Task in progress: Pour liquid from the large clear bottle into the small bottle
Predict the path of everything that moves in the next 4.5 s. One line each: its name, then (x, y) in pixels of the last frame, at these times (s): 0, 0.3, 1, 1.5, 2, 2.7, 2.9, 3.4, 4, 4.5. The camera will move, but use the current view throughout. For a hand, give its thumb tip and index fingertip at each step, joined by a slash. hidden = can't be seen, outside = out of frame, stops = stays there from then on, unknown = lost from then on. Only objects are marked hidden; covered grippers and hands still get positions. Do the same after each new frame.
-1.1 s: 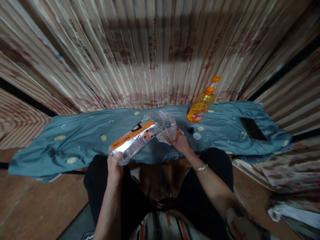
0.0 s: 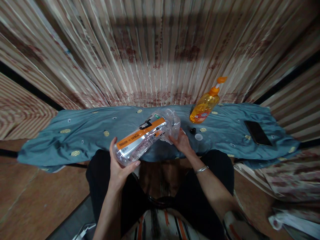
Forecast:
left hand: (139, 160)/(116, 138) (143, 160)/(119, 138) (147, 158)/(123, 140) (148, 157)/(122, 140) (150, 159)/(123, 143) (153, 160)/(123, 145) (152, 161)/(123, 146) (152, 160)/(123, 146) (150, 159)/(122, 146) (148, 159)/(121, 145)

